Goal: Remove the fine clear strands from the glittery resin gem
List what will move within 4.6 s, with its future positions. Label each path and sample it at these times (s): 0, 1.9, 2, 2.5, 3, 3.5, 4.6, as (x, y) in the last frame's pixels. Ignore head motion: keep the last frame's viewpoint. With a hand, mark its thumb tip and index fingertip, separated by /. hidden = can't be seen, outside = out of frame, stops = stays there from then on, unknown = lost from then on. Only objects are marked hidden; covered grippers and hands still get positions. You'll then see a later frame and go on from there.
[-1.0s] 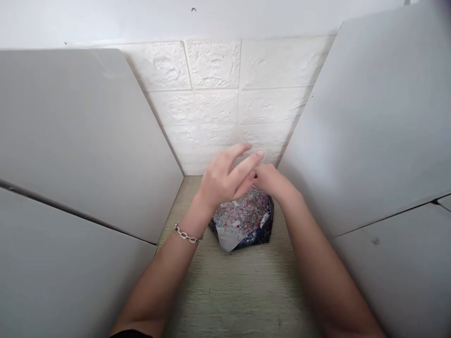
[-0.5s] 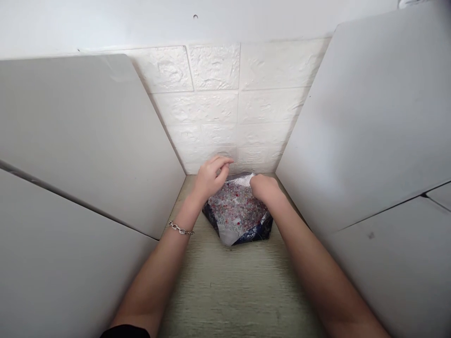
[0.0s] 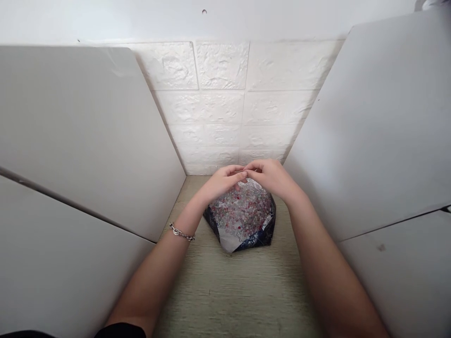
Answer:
left hand: (249, 174)/(252, 173) (240, 148)/(243, 161) (242, 146)/(242, 161) (234, 131)/(235, 148) (245, 92)/(260, 121) unknown

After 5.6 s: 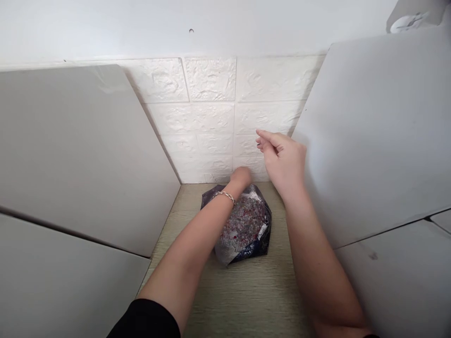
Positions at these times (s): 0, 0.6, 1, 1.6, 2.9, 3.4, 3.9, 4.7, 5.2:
right hand: (266, 141)/(253, 133) (278, 135)/(261, 127) (301, 134)/(285, 121) (265, 181)/(263, 181) (271, 180)/(266, 181) (278, 181)/(273, 181) (269, 180)/(273, 182) (273, 175)/(274, 180) (278, 159)/(277, 164)

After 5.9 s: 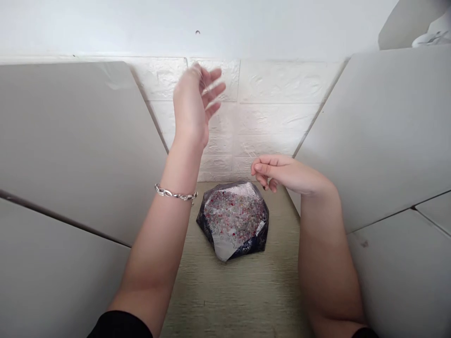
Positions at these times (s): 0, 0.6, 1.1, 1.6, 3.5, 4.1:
fine clear strands: (250, 156) (197, 142) (107, 48) (99, 42) (175, 48) (214, 81)
left hand: (206, 72)/(213, 85) (203, 132)/(207, 140) (128, 54)/(145, 68) (80, 46)/(113, 48) (221, 74)/(232, 101) (211, 23)/(239, 77)
right hand: (252, 167)/(253, 176) (248, 157)/(239, 152) (208, 197)/(208, 176) (253, 179)/(254, 185) (234, 31)/(240, 60) (265, 137)/(270, 149)

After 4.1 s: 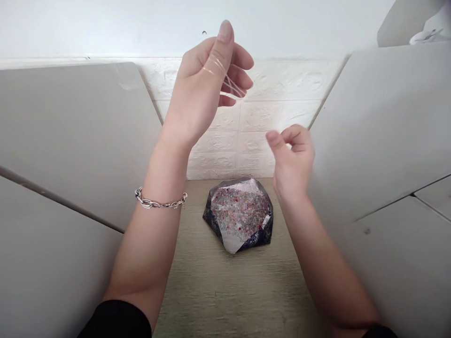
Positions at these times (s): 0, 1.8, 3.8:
fine clear strands: (225, 79) (190, 128) hidden
right hand: (272, 132)/(276, 143) (197, 127)/(189, 130) (331, 269)/(317, 248)

